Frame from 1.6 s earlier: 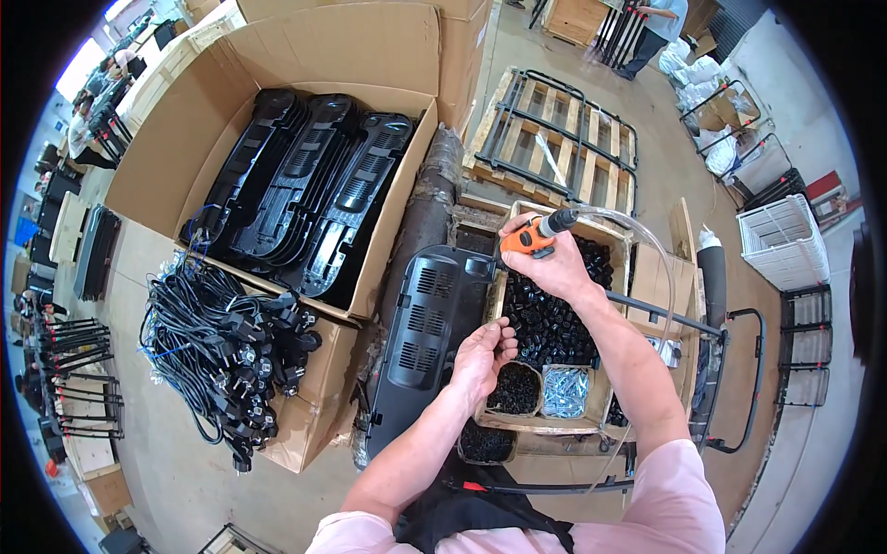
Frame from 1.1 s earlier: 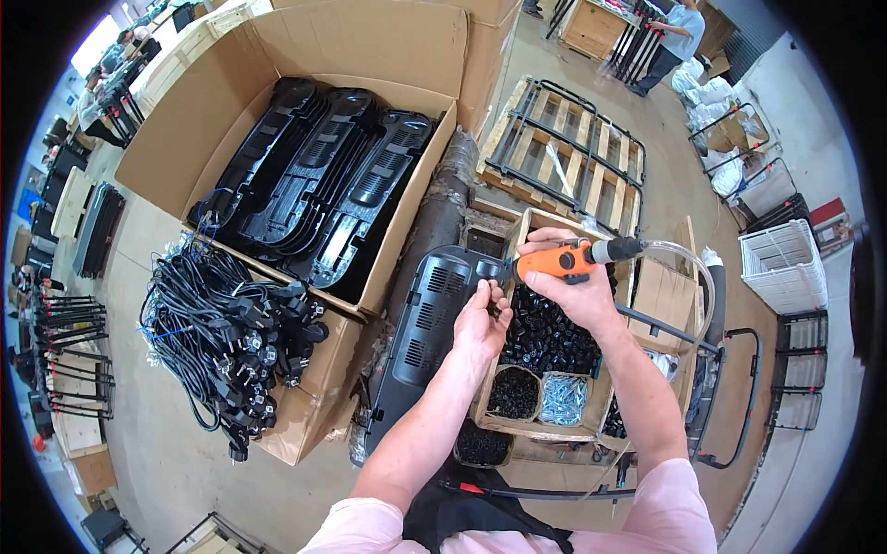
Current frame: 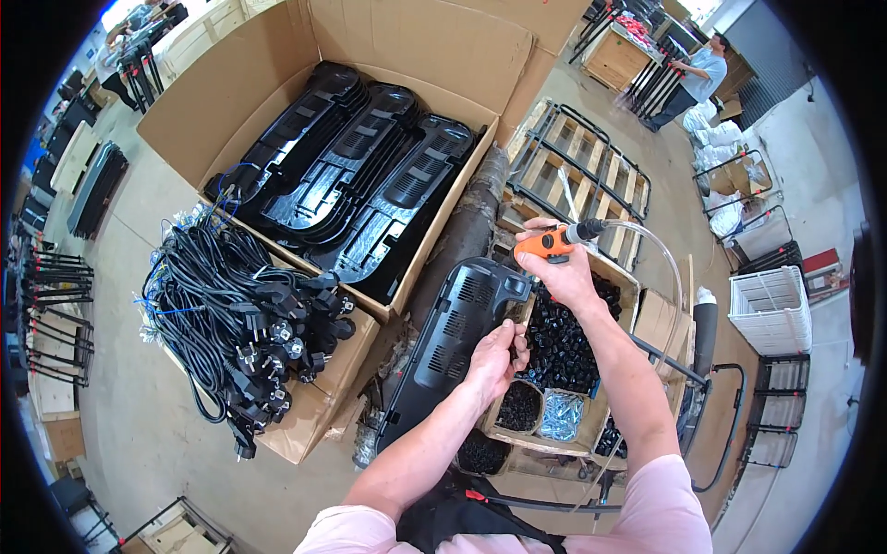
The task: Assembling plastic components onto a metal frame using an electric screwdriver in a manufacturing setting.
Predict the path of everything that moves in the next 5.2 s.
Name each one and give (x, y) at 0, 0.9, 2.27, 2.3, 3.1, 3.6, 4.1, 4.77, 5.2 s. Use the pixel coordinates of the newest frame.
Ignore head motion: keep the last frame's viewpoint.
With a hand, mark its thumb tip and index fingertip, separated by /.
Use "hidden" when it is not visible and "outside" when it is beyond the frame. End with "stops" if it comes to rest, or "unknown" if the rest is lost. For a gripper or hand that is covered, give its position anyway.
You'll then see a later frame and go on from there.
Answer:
orange power screwdriver with clear hose: (550, 244) (554, 250) (528, 280) (528, 277) (480, 260) (476, 237) stops
handful of small black screws: hidden (500, 354) (479, 325) (480, 325) hidden hidden hidden hidden hidden
left hand: (509, 323)/(524, 330) (499, 329)/(510, 332) (462, 297)/(480, 293) (464, 299)/(483, 295) (439, 278)/(436, 257) (493, 244)/(468, 240) (492, 235)/(464, 236) (491, 232)/(468, 236) (488, 231)/(472, 231)
right hand: (523, 258)/(529, 230) (521, 263)/(528, 232) (496, 298)/(505, 257) (494, 294)/(504, 253) (456, 277)/(459, 245) (449, 274)/(457, 249) stops

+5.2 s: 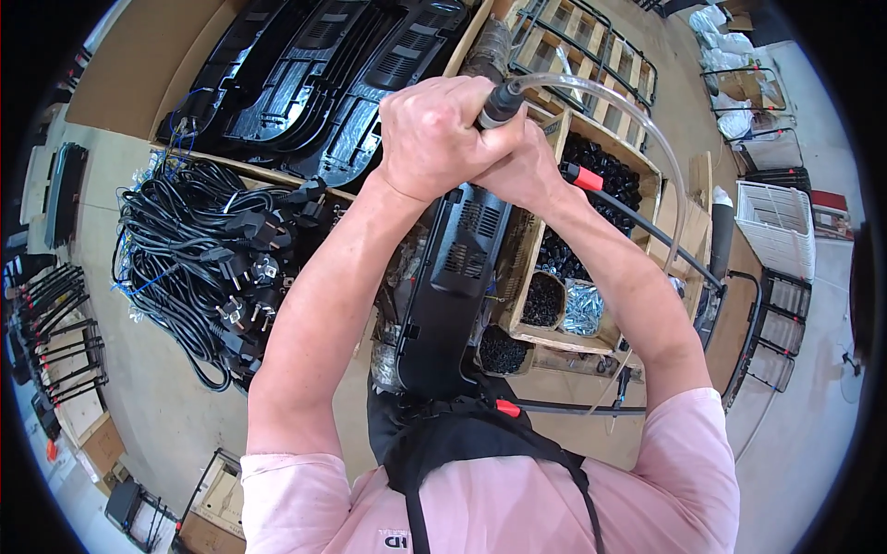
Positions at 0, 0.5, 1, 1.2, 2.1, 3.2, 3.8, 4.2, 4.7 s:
orange power screwdriver with clear hose: (489, 118) (494, 119) (485, 118) (489, 118) (486, 122) (532, 140) (644, 395) (651, 429) (664, 403)
left hand: (512, 107)/(491, 106) (518, 107)/(486, 114) (512, 106)/(487, 111) (513, 107)/(485, 113) (514, 107)/(483, 116) (434, 186)/(432, 178) (534, 353)/(534, 346) (510, 341)/(512, 340) (513, 342)/(515, 346)
right hand: (457, 164)/(466, 129) (460, 158)/(469, 135) (456, 157)/(467, 134) (456, 157)/(467, 135) (455, 160)/(468, 138) (490, 167)/(495, 120) (614, 392)/(633, 356) (635, 421)/(652, 396) (653, 400)/(665, 376)

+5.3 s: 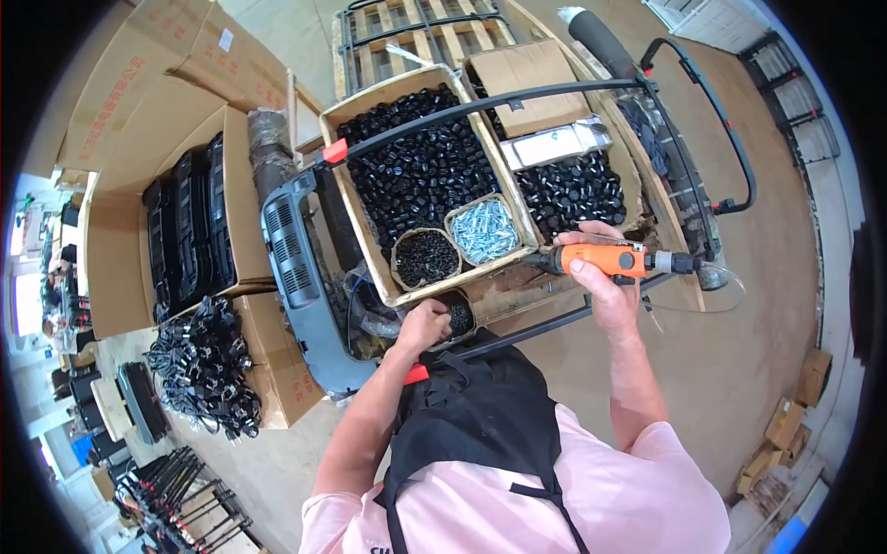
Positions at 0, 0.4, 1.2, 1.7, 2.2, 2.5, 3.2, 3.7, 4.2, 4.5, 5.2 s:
orange power screwdriver with clear hose: (608, 259) (604, 261) (353, 251) (313, 240) (353, 246) (442, 264) (697, 375) (661, 379) (660, 374) (660, 365) (514, 340)
left hand: (446, 317)/(443, 314) (452, 316)/(457, 316) (336, 279)/(347, 277) (332, 267)/(342, 262) (350, 284)/(365, 284) (397, 324)/(403, 319) (547, 376)/(548, 372) (495, 293)/(483, 277) (496, 291)/(489, 288) (516, 355)/(511, 350) (394, 335)/(409, 322)
right hand: (576, 265)/(583, 225) (573, 266)/(581, 226) (336, 269)/(333, 227) (303, 261)/(319, 218) (336, 262)/(365, 221) (416, 276)/(451, 232) (687, 373)/(699, 350) (651, 377)/(657, 358) (648, 374)/(655, 353) (645, 367)/(651, 342) (483, 357)/(481, 302)

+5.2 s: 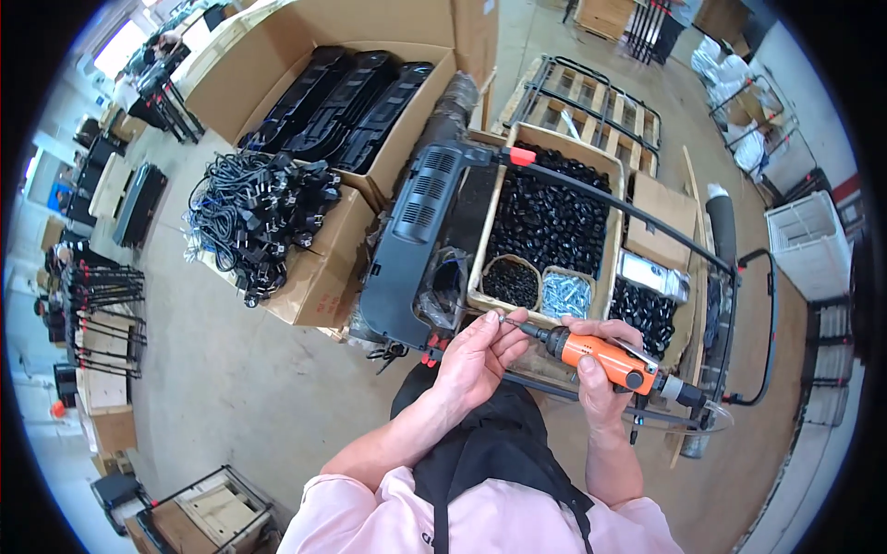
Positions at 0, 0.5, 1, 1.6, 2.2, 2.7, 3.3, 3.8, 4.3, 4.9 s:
orange power screwdriver with clear hose: (611, 363) (507, 233) (451, 135) (432, 103) (427, 113) (429, 91) stops
small black screw: (502, 319) (447, 239) hidden hidden hidden hidden hidden hidden hidden hidden
left hand: (489, 314)/(506, 313) (435, 236)/(447, 234) (416, 198)/(423, 177) (416, 184)/(421, 157) (410, 165)/(408, 144) (427, 77)/(421, 91) (428, 80)/(420, 94) stops
right hand: (583, 363)/(603, 325) (476, 242)/(494, 205) (426, 146)/(437, 123) (405, 123)/(412, 106) (402, 131)/(408, 115) (417, 136)/(419, 114) (422, 141)/(425, 115) (420, 141)/(425, 116) (411, 136)/(414, 116) (407, 135)/(411, 112)

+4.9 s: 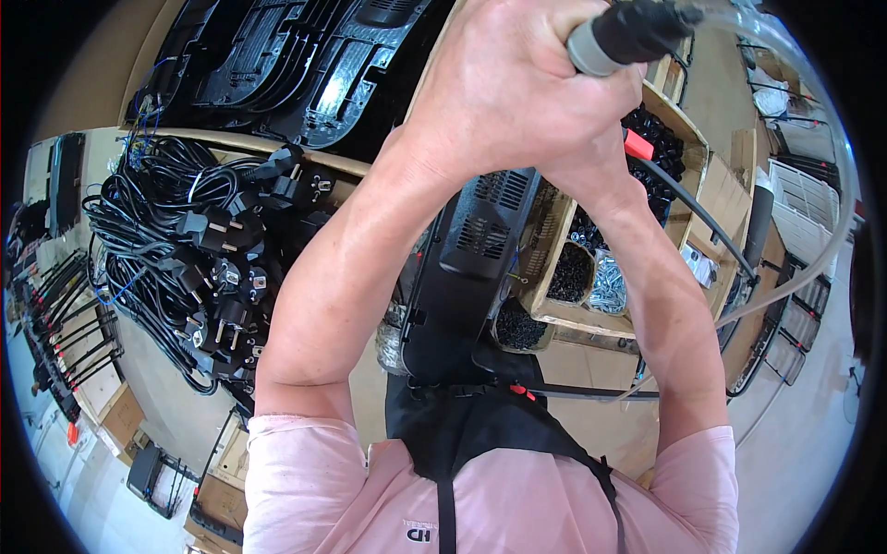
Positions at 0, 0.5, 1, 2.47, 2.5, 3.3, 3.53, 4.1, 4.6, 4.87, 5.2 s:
orange power screwdriver with clear hose: (585, 54) (580, 52) (586, 60) (542, 63) (540, 69) (537, 61) (532, 75) (727, 174) (685, 437) (665, 446) (655, 449)
left hand: (635, 70)/(605, 74) (645, 69)/(607, 63) (643, 72)/(602, 74) (556, 122)/(518, 41) (560, 126)/(520, 46) (415, 101)/(403, 61) (463, 135)/(458, 109) (475, 111)/(468, 107) (581, 355)/(579, 346) (594, 358)/(601, 342) (646, 464)/(675, 441)
right hand: (493, 111)/(509, 61) (490, 107)/(509, 52) (495, 108)/(515, 61) (498, 104)/(510, 53) (496, 104)/(508, 53) (478, 99)/(512, 65) (475, 107)/(507, 71) (657, 161)/(686, 116) (685, 428)/(697, 409) (664, 438)/(675, 424) (636, 441)/(651, 428)

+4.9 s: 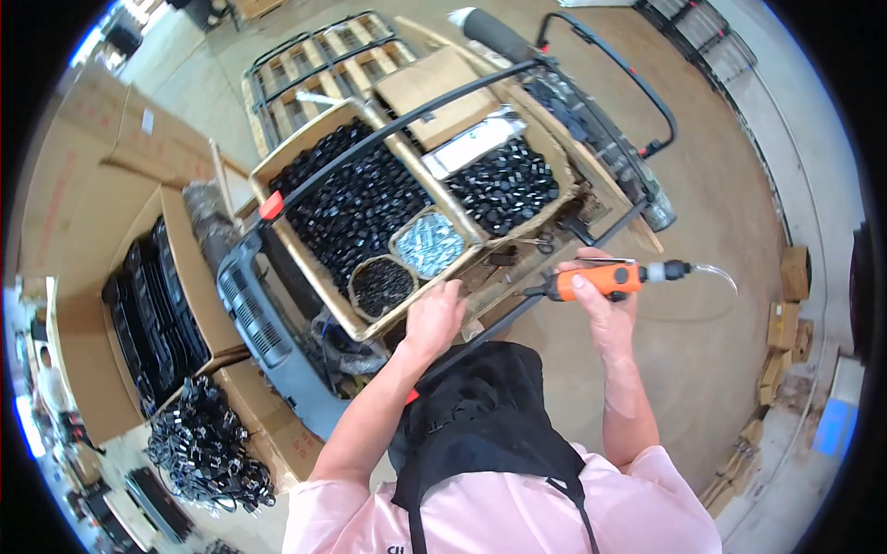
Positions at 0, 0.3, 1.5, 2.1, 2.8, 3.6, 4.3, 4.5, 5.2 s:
orange power screwdriver with clear hose: (601, 281) (591, 298) (556, 307) (582, 333) (583, 302) (300, 287) (227, 284) (221, 283) (198, 280)
small black screw: hidden hidden hidden hidden hidden (302, 320) (258, 303) (256, 301) hidden
left hand: (465, 304)/(456, 289) (589, 325)/(583, 268) (566, 333)/(543, 285) (430, 337)/(426, 326) (424, 329)/(419, 330) (304, 329)/(312, 320) (252, 307)/(257, 298) (250, 304)/(254, 294) (259, 320)/(263, 306)
right hand: (574, 281)/(583, 252) (553, 320)/(556, 291) (522, 326)/(517, 300) (551, 341)/(560, 305) (555, 313)/(558, 275) (284, 311)/(269, 268) (226, 306)/(214, 273) (221, 302)/(210, 272) (199, 303)/(190, 280)

